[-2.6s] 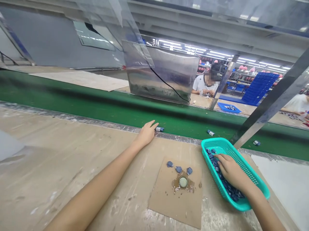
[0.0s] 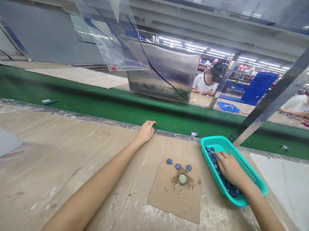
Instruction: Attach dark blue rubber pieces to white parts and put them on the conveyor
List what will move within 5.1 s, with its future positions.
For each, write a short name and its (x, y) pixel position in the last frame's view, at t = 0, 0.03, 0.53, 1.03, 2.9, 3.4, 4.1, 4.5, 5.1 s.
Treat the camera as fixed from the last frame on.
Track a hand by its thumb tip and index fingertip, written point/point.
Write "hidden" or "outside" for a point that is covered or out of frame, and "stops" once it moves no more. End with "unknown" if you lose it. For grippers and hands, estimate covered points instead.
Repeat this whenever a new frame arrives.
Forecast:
white and blue plastic part: (48, 101) (48, 101) (48, 101) (48, 101) (48, 101) (40, 94) (136, 97) (170, 143) (176, 152)
dark blue rubber piece: hidden hidden hidden hidden hidden hidden (201, 158) (179, 180) (181, 178)
left hand: (152, 128)/(156, 123) (152, 128)/(156, 123) (152, 128)/(156, 123) (152, 128)/(156, 124) (102, 113)/(100, 103) (101, 114)/(97, 107) (147, 112)/(152, 109) (177, 150)/(182, 141) (179, 162)/(183, 150)

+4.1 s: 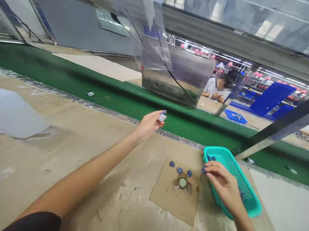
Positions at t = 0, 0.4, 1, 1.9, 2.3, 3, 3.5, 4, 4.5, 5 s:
white and blue plastic part: (162, 117) (179, 153) (183, 160) (186, 183) (190, 213) (168, 127) (208, 143) stops
white and blue plastic part: (91, 94) (91, 94) (91, 94) (91, 94) (91, 94) (91, 94) (122, 106) (149, 116) (180, 151) (182, 162)
dark blue rubber piece: (204, 171) (180, 187) (183, 186) (196, 187) (204, 218) (181, 148) (175, 132) stops
dark blue rubber piece: hidden hidden hidden hidden hidden hidden (214, 167) (195, 179) (186, 186) (185, 183)
left hand: (159, 117)/(163, 114) (183, 159)/(187, 150) (183, 170)/(188, 159) (188, 189)/(196, 180) (192, 214)/(207, 211) (165, 128)/(170, 123) (133, 114)/(131, 108) (149, 117)/(148, 118) (180, 162)/(180, 151) (181, 174)/(187, 164)
right hand: (208, 175)/(204, 175) (188, 188)/(181, 193) (190, 186)/(184, 185) (200, 188)/(203, 181) (211, 229)/(194, 183) (215, 174)/(210, 171) (213, 170)/(212, 166) (195, 183)/(193, 180) (189, 187)/(184, 192) (190, 185)/(189, 188)

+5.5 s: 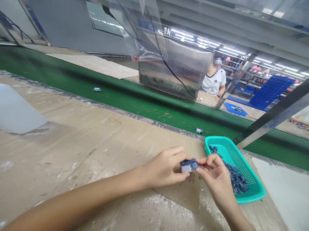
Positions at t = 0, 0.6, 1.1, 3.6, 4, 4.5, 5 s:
white and blue plastic part: (186, 166) (193, 188) (187, 128) (208, 130) (208, 130) hidden hidden
white and blue plastic part: (98, 90) (98, 90) (98, 90) (163, 132) (173, 153) (173, 157) (179, 169)
dark blue rubber piece: (195, 165) (201, 187) (189, 127) (207, 130) (207, 130) hidden hidden
dark blue rubber piece: hidden hidden hidden hidden (190, 163) (187, 172) (190, 168)
left hand: (188, 172)/(193, 162) (189, 185)/(201, 179) (184, 130)/(186, 127) (167, 135)/(167, 130) (178, 164)/(182, 151) (176, 167)/(180, 155) (180, 179)/(182, 166)
right hand: (197, 167)/(209, 167) (207, 191)/(197, 168) (217, 153)/(212, 147) unknown

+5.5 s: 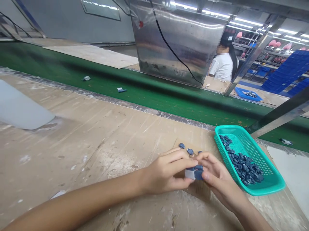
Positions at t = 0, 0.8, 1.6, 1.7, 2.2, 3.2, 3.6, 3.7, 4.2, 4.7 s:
white and blue plastic part: (192, 173) (172, 108) (183, 111) stops
white and blue plastic part: (121, 90) (121, 90) (130, 93) (138, 90) (184, 131) (185, 144) (191, 157) (194, 161) (193, 168) (195, 183)
dark blue rubber piece: (198, 173) (174, 108) (185, 111) stops
dark blue rubber piece: hidden hidden hidden hidden (229, 151) (196, 164) (205, 159) (205, 162) (200, 161) (204, 180)
left hand: (192, 178)/(202, 166) (172, 108)/(173, 103) (140, 96)/(138, 91) (147, 97)/(145, 93) (183, 134)/(186, 127) (190, 153)/(189, 142) (194, 164)/(193, 154) (196, 169)/(194, 157) (195, 170)/(196, 163) (199, 182)/(201, 170)
right hand: (204, 174)/(200, 165) (230, 154)/(225, 146) (229, 150)/(223, 148) (231, 148)/(226, 147) (229, 149)/(225, 142) (203, 167)/(194, 169) (210, 160)/(222, 157) (209, 162)/(224, 158) (203, 166)/(216, 156) (205, 176)/(210, 161)

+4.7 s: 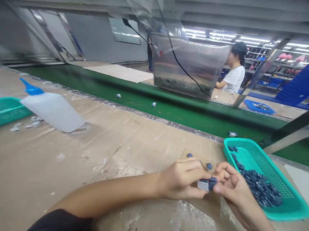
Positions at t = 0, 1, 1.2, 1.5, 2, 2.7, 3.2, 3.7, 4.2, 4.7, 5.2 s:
white and blue plastic part: (205, 185) hidden (218, 139) (203, 122) (203, 122) (203, 122) (203, 122) (203, 122) (203, 122) hidden hidden
white and blue plastic part: (154, 105) (154, 105) (154, 105) (154, 105) (170, 115) (190, 129) (195, 136) (205, 152) (212, 161) (208, 165) (211, 176)
dark blue rubber piece: (212, 184) hidden (219, 140) (202, 123) (202, 123) (202, 123) (202, 123) (202, 123) (202, 123) hidden hidden
dark blue rubber piece: hidden hidden hidden hidden hidden (260, 163) (218, 168) (203, 174) (218, 171) (220, 168) (218, 176)
left hand: (207, 192)/(210, 180) (221, 205)/(245, 206) (209, 142)/(216, 140) (190, 119)/(189, 117) (176, 109)/(176, 111) (190, 135)/(188, 129) (198, 142)/(201, 138) (205, 161)/(206, 151) (204, 166)/(206, 160) (204, 172)/(207, 165) (208, 178)/(212, 171)
right hand: (214, 187)/(218, 172) (251, 225)/(221, 169) (241, 170)/(239, 151) (249, 179)/(241, 168) (252, 170)/(243, 166) (247, 162)/(243, 161) (218, 170)/(215, 168) (208, 177)/(199, 179) (213, 170)/(210, 172) (220, 169)/(230, 171) (220, 176)/(221, 168)

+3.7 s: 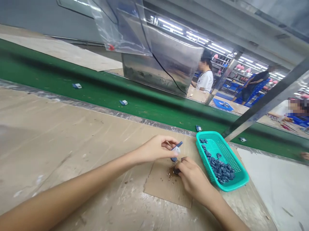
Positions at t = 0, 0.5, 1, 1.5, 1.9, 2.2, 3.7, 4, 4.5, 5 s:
white and blue plastic part: (177, 148) (182, 156) (180, 161) (181, 170) (193, 174) (158, 116) stops
white and blue plastic part: (124, 103) (124, 103) (124, 103) (124, 103) (124, 103) hidden (171, 130) (178, 142) (198, 150) (204, 155)
dark blue rubber piece: (177, 170) (189, 165) (189, 162) (187, 170) (198, 173) (160, 117) (156, 115) stops
dark blue rubber piece: hidden hidden hidden hidden hidden hidden (178, 170) (185, 164) (207, 149) (199, 152)
left hand: (179, 157)/(181, 147) (179, 161)/(181, 156) (179, 167)/(182, 160) (182, 172)/(186, 165) (185, 172)/(193, 167) (155, 119)/(158, 117) (177, 134)/(176, 128) (185, 148)/(188, 137) (194, 150)/(194, 154) (198, 153)/(192, 155)
right hand: (183, 171)/(175, 175) (188, 164)/(184, 166) (192, 162)/(201, 162) (192, 168)/(193, 161) (194, 173)/(190, 160) (214, 152)/(211, 146) (184, 173)/(178, 175) (188, 168)/(185, 167) (210, 151)/(217, 149) (199, 159)/(207, 155)

